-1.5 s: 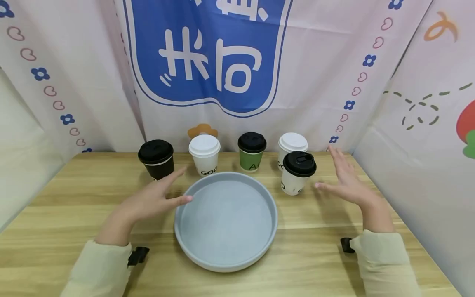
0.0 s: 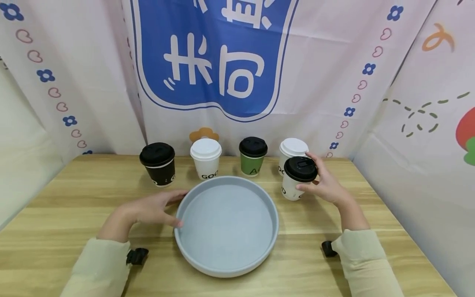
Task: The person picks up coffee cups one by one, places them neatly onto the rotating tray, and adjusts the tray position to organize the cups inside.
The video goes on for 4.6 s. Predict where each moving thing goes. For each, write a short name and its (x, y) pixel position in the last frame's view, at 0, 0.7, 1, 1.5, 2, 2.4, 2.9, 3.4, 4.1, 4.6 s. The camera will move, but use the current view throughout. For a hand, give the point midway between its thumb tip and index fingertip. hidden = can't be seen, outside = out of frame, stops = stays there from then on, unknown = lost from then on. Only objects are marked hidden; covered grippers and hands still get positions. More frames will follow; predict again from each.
white coffee cup with black lid: (298, 177) (297, 178) (297, 178) (296, 179) (296, 175) (293, 174) (287, 176) (275, 183) (254, 203) (242, 218)
right hand: (296, 168) (292, 168) (292, 169) (290, 168) (290, 166) (288, 165) (282, 168) (270, 176) (249, 196) (236, 212)

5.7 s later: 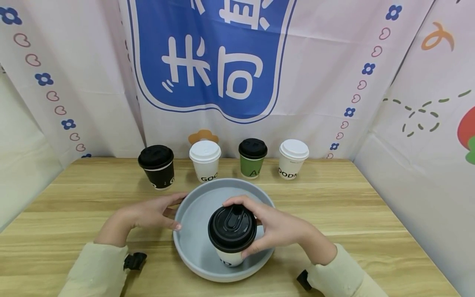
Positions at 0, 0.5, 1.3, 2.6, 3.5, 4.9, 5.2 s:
right hand: (226, 229) (227, 230) (241, 215) (300, 151) (295, 152) (288, 153) (289, 153)

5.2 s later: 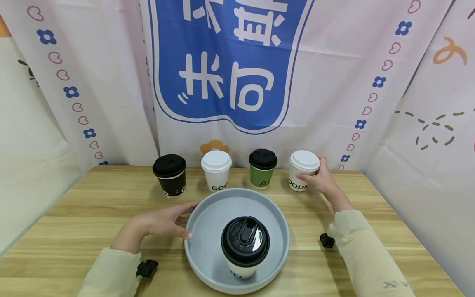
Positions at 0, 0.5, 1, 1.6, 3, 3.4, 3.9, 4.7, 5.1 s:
white coffee cup with black lid: (245, 247) (245, 247) (245, 247) (245, 247) (237, 247) (232, 247) (227, 246) stops
white coffee cup with white lid: (302, 171) (307, 168) (312, 171) (309, 176) stops
right hand: (299, 164) (304, 161) (308, 164) (305, 170) stops

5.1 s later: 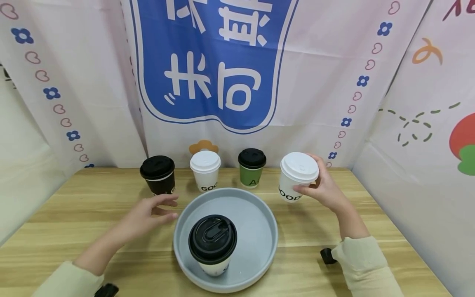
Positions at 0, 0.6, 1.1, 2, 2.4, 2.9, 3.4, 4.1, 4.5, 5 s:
white coffee cup with black lid: (213, 245) (213, 245) (213, 245) (211, 244) (208, 242) (204, 240) stops
white coffee cup with white lid: (297, 176) (300, 177) (299, 180) (295, 184) (294, 185) (294, 186) (295, 187) (296, 186) (292, 187) (284, 192)
left hand: (173, 205) (170, 233) (173, 242) (174, 238) (173, 233) (175, 227) (175, 224) stops
right hand: (292, 170) (295, 173) (294, 176) (291, 179) (291, 180) (290, 181) (292, 181) (291, 181) (288, 182) (280, 186)

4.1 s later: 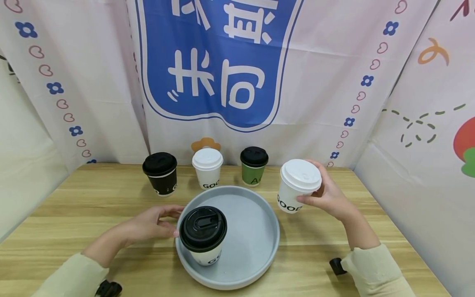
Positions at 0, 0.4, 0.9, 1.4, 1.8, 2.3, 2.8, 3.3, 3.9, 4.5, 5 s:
white coffee cup with white lid: (298, 185) (294, 186) (286, 191) (278, 197) (269, 206) (257, 220) (250, 234) (251, 240) stops
right hand: (293, 179) (290, 181) (282, 185) (273, 191) (264, 198) (252, 214) (246, 227) (246, 234) (248, 235) (265, 220) (283, 181)

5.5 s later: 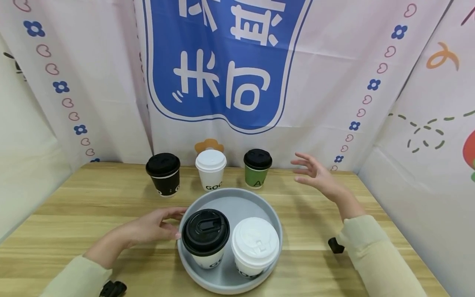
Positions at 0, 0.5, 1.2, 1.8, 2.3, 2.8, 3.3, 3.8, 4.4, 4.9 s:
green coffee cup with black lid: (257, 168) (257, 168) (256, 168) (256, 167) (260, 169) (274, 169) (295, 175) (313, 192) (310, 198) (307, 199)
left hand: (181, 221) (181, 221) (181, 221) (181, 221) (182, 220) (181, 221) (181, 221) (181, 221) (181, 221) (174, 232)
right hand: (288, 165) (272, 158) (257, 161) (251, 163) (256, 163) (270, 162) (289, 170) (306, 184) (303, 190) (300, 193)

